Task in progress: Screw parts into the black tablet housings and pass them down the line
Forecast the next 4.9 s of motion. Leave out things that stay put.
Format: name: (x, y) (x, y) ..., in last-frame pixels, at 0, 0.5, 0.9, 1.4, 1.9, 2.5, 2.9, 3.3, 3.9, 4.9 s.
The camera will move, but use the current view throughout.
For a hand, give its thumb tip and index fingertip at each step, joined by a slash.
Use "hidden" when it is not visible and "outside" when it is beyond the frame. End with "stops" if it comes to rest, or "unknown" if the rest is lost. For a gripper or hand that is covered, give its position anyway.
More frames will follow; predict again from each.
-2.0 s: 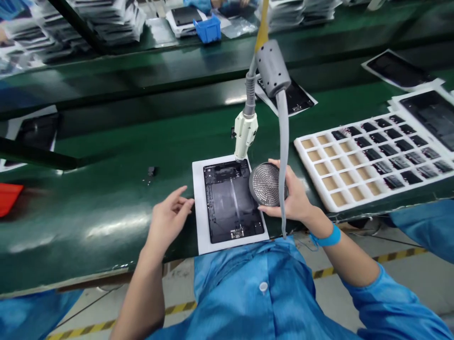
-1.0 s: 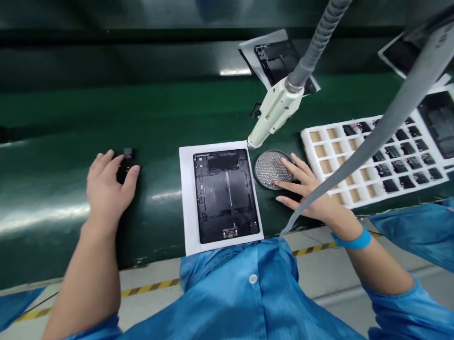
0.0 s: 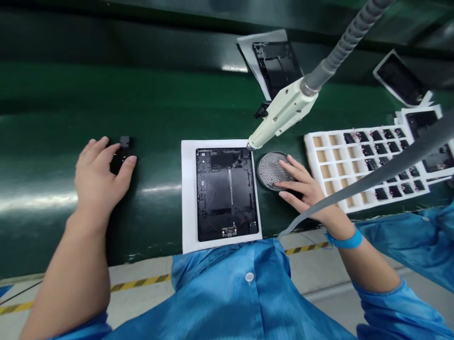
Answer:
pale green electric screwdriver: (284, 111) (284, 111) (284, 111) (284, 111) (284, 111) (284, 111) (284, 111) (284, 111) (349, 123) (317, 121)
small black part: (125, 142) (125, 142) (125, 142) (125, 142) (125, 142) (125, 142) (122, 143) (119, 145) (160, 151) (249, 157)
left hand: (135, 158)/(120, 145) (134, 158)/(120, 144) (135, 159)/(121, 143) (134, 157)/(119, 142) (132, 157)/(120, 144) (134, 160)/(123, 144) (138, 150)/(135, 142) (133, 152)/(125, 140) (162, 144)/(162, 136) (254, 151)/(251, 157)
right hand: (282, 194)/(277, 190) (284, 189)/(280, 192) (280, 192)/(275, 194) (279, 193)/(268, 191) (283, 184)/(276, 187) (286, 177)/(289, 178) (267, 191)/(279, 158) (258, 168)/(285, 118) (301, 119)/(333, 98) (281, 124)/(306, 98)

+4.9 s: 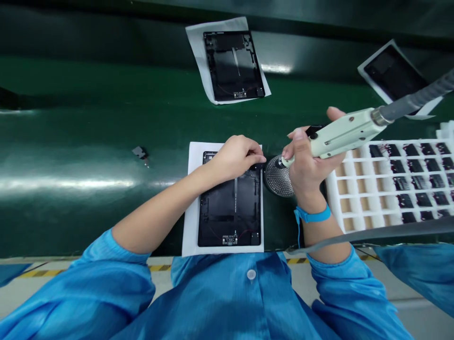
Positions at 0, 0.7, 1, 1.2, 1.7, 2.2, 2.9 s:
pale green electric screwdriver: (340, 135) (336, 137) (358, 132) (361, 122) (328, 124) (316, 125) (349, 131)
left hand: (263, 158)/(260, 164) (257, 152)/(257, 159) (259, 158)/(258, 160) (258, 156)/(257, 158) (257, 153)/(258, 157) stops
right hand: (296, 133)/(329, 105) (298, 132)/(325, 109) (311, 123)/(341, 99) (301, 116)/(334, 92) (276, 120)/(299, 100) (264, 125)/(289, 105) (299, 121)/(326, 108)

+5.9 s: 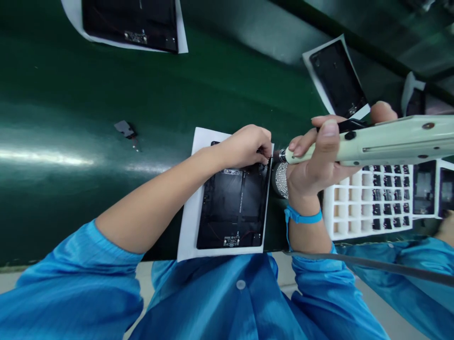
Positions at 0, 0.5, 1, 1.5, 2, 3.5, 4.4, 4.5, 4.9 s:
pale green electric screwdriver: (383, 144) (378, 143) (376, 143) (355, 140) (343, 137) hidden (358, 137) (354, 136) (352, 137)
left hand: (267, 161)/(265, 163) (263, 161)/(263, 162) (263, 161)/(264, 163) (259, 149)/(274, 150) (261, 148)/(272, 154) (191, 191)/(189, 172) (198, 211)/(189, 226) (198, 210)/(189, 226) (199, 209)/(185, 225)
right hand: (330, 123)/(357, 104) (326, 125)/(369, 100) (322, 125)/(360, 109) (310, 126)/(343, 110) (298, 126)/(327, 105) unknown

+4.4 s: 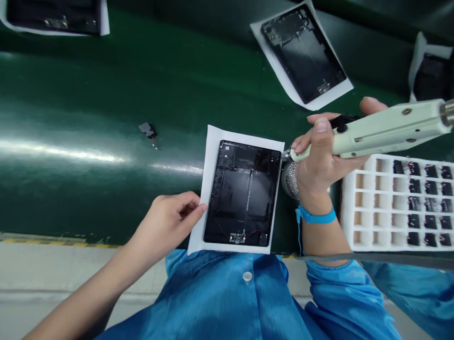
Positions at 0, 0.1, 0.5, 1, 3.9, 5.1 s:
pale green electric screwdriver: (376, 131) (372, 130) (369, 131) (369, 132) (362, 160) (449, 151)
black tablet housing on white sheet: (243, 194) (244, 193) (242, 194) (243, 196) outside (6, 173)
black tablet housing on white sheet: (304, 54) (304, 54) (304, 54) (304, 54) (304, 54) (256, 52)
left hand: (207, 204)/(198, 218) (207, 204)/(199, 218) (208, 203)/(195, 217) (208, 202)/(197, 216) (73, 217)/(93, 214) (215, 77)/(189, 19)
right hand: (324, 120)/(356, 98) (323, 120)/(355, 99) (320, 119)/(352, 104) (319, 119)/(350, 103) (328, 143)/(348, 134) (404, 129)/(435, 112)

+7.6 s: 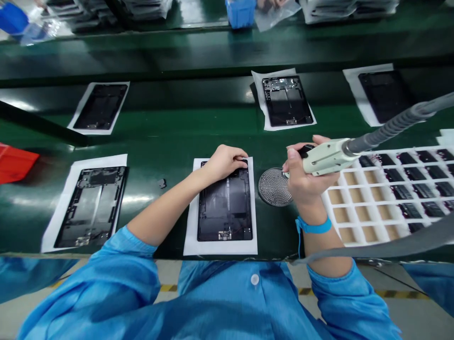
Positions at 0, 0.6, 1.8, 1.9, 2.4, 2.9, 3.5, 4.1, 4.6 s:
pale green electric screwdriver: (328, 157) (323, 158) (270, 133) (274, 131) (310, 147) (309, 149) (283, 127) (261, 129) (335, 155)
left hand: (246, 166)/(249, 162) (247, 160)/(248, 163) (247, 160)/(248, 165) (248, 160)/(248, 165) (249, 160)/(250, 164) (249, 159)/(250, 164) (248, 158)/(252, 162) (247, 157)/(252, 160) (200, 219)/(190, 228)
right hand: (289, 152)/(309, 140) (287, 153)/(308, 141) (240, 137)/(259, 121) (248, 135)/(268, 118) (279, 146)/(301, 133) (279, 144)/(302, 130) (249, 132)/(273, 109) (236, 134)/(256, 117) (297, 147)/(320, 137)

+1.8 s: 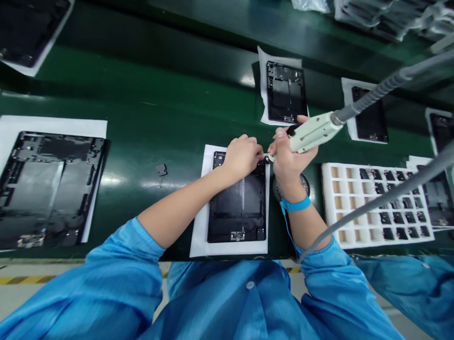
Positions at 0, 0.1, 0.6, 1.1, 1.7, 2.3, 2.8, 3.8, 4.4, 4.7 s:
pale green electric screwdriver: (312, 133) (320, 132) (351, 156) (353, 158) (326, 129) (312, 127) (376, 169) (347, 170) (358, 168) (366, 168)
black tablet housing on white sheet: (238, 198) (238, 198) (238, 198) (238, 198) (238, 198) (238, 198) (237, 197) (155, 63) (147, 60) (147, 60)
black tablet housing on white sheet: (286, 92) (286, 92) (286, 92) (286, 92) (286, 92) (286, 92) (286, 92) (286, 92) (235, 94) (242, 187)
left hand: (259, 154)/(258, 159) (259, 155)/(258, 159) (261, 154)/(260, 159) (261, 153)/(260, 159) (260, 152)/(262, 157) (260, 152)/(263, 155) (206, 214)/(194, 223) (183, 61)/(169, 69) (222, 109)/(222, 100) (222, 212)/(216, 193)
right hand: (279, 131)/(296, 116) (292, 131)/(310, 115) (318, 149)/(339, 139) (320, 147)/(345, 137) (287, 127)/(313, 106) (285, 128)/(300, 111) (337, 154)/(360, 147) (315, 158)/(334, 149) (324, 157)/(347, 148) (335, 154)/(351, 149)

